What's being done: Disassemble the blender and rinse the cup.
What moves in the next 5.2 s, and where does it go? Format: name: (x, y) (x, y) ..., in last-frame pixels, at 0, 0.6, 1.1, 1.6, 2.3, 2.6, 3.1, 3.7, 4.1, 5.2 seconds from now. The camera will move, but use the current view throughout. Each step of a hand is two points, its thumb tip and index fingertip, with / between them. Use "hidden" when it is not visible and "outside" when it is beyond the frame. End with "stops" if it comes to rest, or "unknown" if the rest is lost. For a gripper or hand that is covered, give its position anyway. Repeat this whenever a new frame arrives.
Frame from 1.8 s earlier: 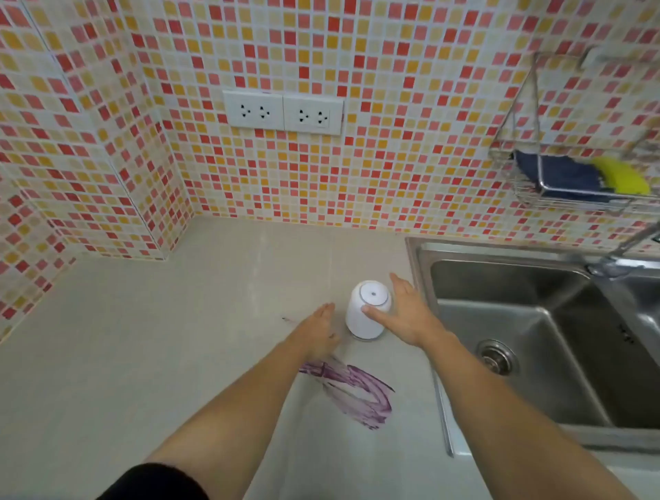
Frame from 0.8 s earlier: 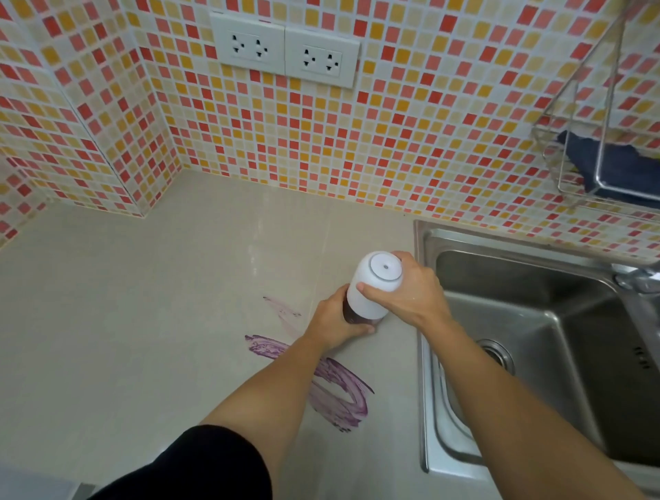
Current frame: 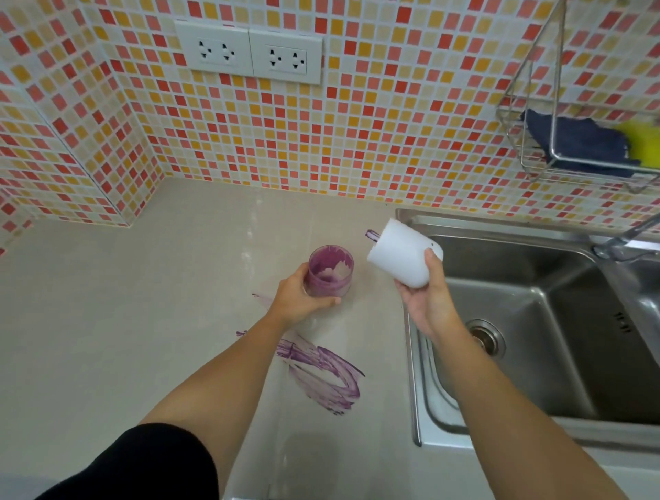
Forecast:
white blender motor housing: (404, 253) (374, 277) (357, 281) (357, 290) stops
clear blender cup: (329, 271) (308, 256) (298, 229) (477, 200) (593, 309) (544, 301) (533, 291) (571, 284) (593, 271) (609, 274)
small blender blade shaft: (372, 235) (377, 248) (360, 274) (359, 274) (358, 273) (358, 273) hidden hidden hidden hidden
chrome faucet lever: (608, 252) (608, 252) (608, 252) (608, 252) (608, 252) (608, 252) (608, 252) (608, 252) (614, 254) (650, 261)
left hand: (342, 302)/(324, 267) (322, 286)/(304, 253) (316, 257)/(296, 220) (489, 244)/(470, 190) (621, 346)/(584, 303) (548, 321)/(541, 283) (512, 296)/(543, 272) (585, 311)/(564, 273) (607, 298)/(587, 261) (625, 299)/(600, 262)
right hand: (422, 247)/(414, 246) (361, 297)/(378, 278) (335, 314)/(366, 274) (471, 295)/(500, 269) (637, 342)/(653, 319) (641, 352)/(647, 320) (638, 352)/(644, 320) (646, 298)/outside (621, 292)/(618, 251) (640, 326)/(633, 305)

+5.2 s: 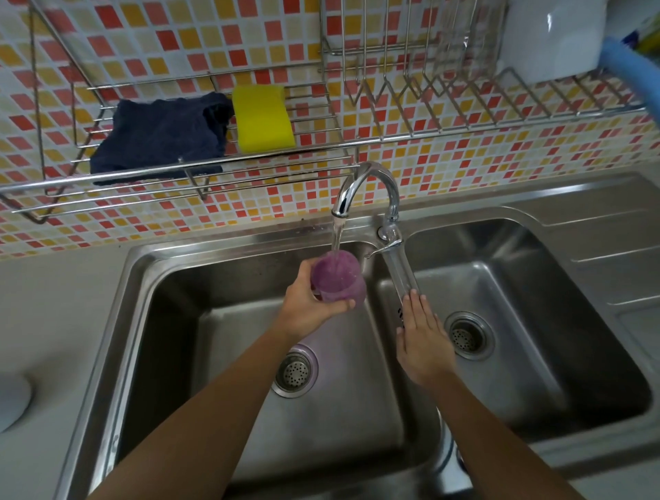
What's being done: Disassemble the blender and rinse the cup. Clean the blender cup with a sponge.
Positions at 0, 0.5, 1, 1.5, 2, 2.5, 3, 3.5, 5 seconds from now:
clear blender cup: (338, 278) (335, 290) (335, 293) (329, 293) (323, 301) (329, 303) (311, 313) (300, 312) (145, 304)
yellow sponge with green scouring side: (262, 119) (262, 119) (262, 119) (262, 119) (262, 119) (262, 119) (262, 119) (262, 119) (238, 74)
left hand: (355, 307)/(331, 263) (349, 317)/(331, 272) (346, 322)/(330, 276) (340, 323)/(326, 276) (331, 333)/(320, 283) (340, 336)/(326, 286) (310, 341)/(304, 289) (288, 327)/(310, 283) (170, 352)/(140, 259)
right hand: (403, 327)/(410, 295) (403, 327)/(410, 294) (403, 326)/(410, 293) (407, 264)/(398, 242) (384, 252)/(373, 237) (402, 283)/(412, 260) (412, 337)/(416, 299) (409, 336)/(416, 300) (235, 91)/(270, 56)

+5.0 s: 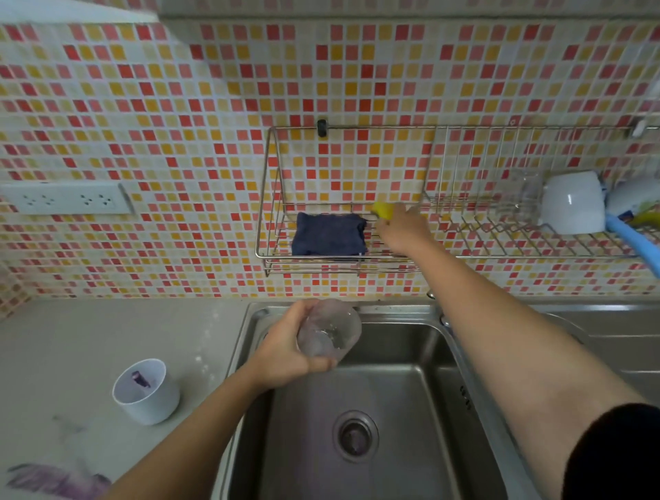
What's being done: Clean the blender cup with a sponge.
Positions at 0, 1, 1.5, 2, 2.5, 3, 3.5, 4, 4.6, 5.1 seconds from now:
clear blender cup: (329, 331) (381, 351) (394, 366) (408, 361) (407, 370) (422, 389) (425, 377) (433, 386) (429, 371) (432, 385)
yellow sponge with green scouring side: (384, 211) (391, 362) (411, 389) (418, 386) (422, 389) (437, 388) (442, 383) (445, 388) (444, 384) (448, 382)
left hand: (339, 363)/(330, 304) (391, 389)/(379, 322) (384, 402)/(379, 336) (409, 399)/(395, 336) (410, 403)/(393, 335) (424, 424)/(415, 339) (429, 416)/(416, 340) (445, 421)/(430, 343) (436, 407)/(420, 339) (440, 426)/(427, 344)
right hand: (380, 220)/(398, 202) (420, 379)/(400, 376) (425, 409)/(407, 390) (412, 401)/(422, 392) (436, 421)/(418, 400) (461, 391)/(469, 405) (465, 409)/(463, 411) (474, 413)/(471, 418) (479, 405)/(447, 405) (483, 403)/(489, 415)

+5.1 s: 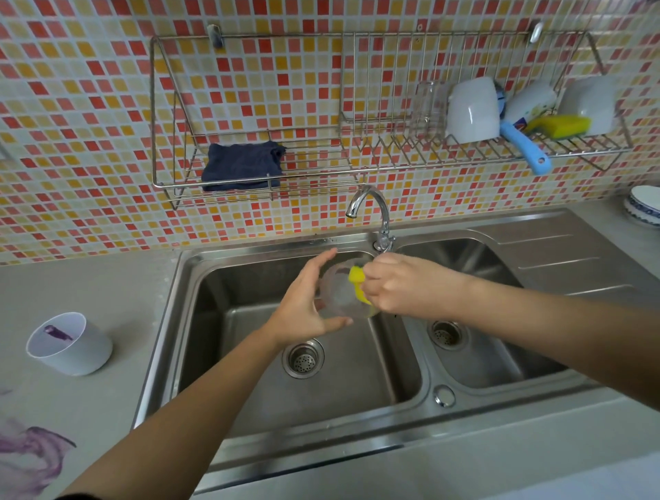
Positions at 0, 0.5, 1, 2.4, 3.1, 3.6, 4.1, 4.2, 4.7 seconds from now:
clear blender cup: (345, 290) (349, 285) (315, 259) (341, 258) (347, 252) (349, 256) (356, 269) (350, 275) (343, 273)
yellow sponge with green scouring side: (360, 286) (359, 294) (354, 164) (307, 161) stops
left hand: (353, 322)/(339, 255) (351, 313)/(335, 259) (331, 286)/(299, 242) (362, 275)/(340, 251) (361, 271)/(341, 234) (362, 247)/(346, 245) (364, 281)/(351, 249) (357, 287)/(346, 254) (353, 286)/(339, 254)
right hand: (386, 297)/(391, 305) (377, 325)/(366, 315) (341, 162)/(340, 143) (412, 238)/(409, 244) (376, 278)/(378, 253) (381, 308)/(394, 281) stops

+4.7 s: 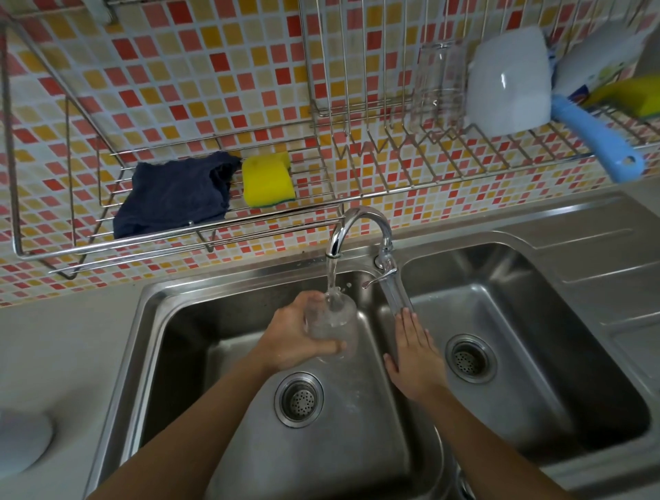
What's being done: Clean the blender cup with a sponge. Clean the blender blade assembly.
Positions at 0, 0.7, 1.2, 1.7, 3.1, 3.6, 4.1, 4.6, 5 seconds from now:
white blender motor housing: (22, 441) (22, 441) (22, 441) (22, 441) (22, 441) (22, 441) (22, 441) outside outside
clear blender cup: (331, 325) (324, 317) (324, 314) (322, 340) (141, 375) outside outside outside outside
chrome faucet lever: (381, 275) (381, 275) (380, 262) (388, 259) stops
left hand: (343, 345)/(325, 296) (337, 341)/(318, 292) (337, 335)/(318, 285) (337, 362)/(323, 313) (142, 394)/(104, 343) outside outside outside outside
right hand: (386, 352)/(402, 313) (395, 299)/(392, 277) (379, 265)/(377, 264) (394, 329)/(410, 305) (233, 385)/(246, 342) (68, 448)/(88, 399) (74, 454)/(104, 407) outside/(7, 394) outside

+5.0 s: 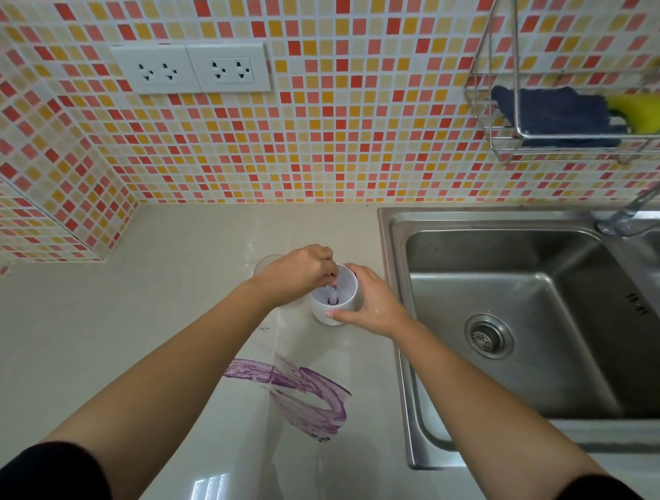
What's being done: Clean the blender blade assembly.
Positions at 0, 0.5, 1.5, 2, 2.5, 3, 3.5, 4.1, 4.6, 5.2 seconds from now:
small blender blade shaft: (332, 292) (333, 291) (448, 228) (584, 212) (578, 220) (578, 262) (606, 269) (613, 273) (633, 279) (657, 266)
yellow sponge with green scouring side: (635, 112) (635, 112) (635, 112) (638, 106) outside (618, 241) (632, 249) (623, 259) (648, 266) (650, 262)
left hand: (313, 292)/(321, 286) (336, 281)/(336, 274) (437, 204)/(436, 221) (562, 191)/(565, 215) (562, 216)/(568, 226) (572, 266)/(592, 272) (593, 275)/(630, 284) (623, 277)/(623, 281) (624, 293)/(634, 279) (659, 276)/(650, 273)
right hand: (326, 313)/(340, 266) (327, 313)/(341, 266) (562, 201)/(565, 187) (644, 112)/outside outside (640, 264)/(647, 220) (643, 281)/(648, 236) (654, 281)/outside outside outside

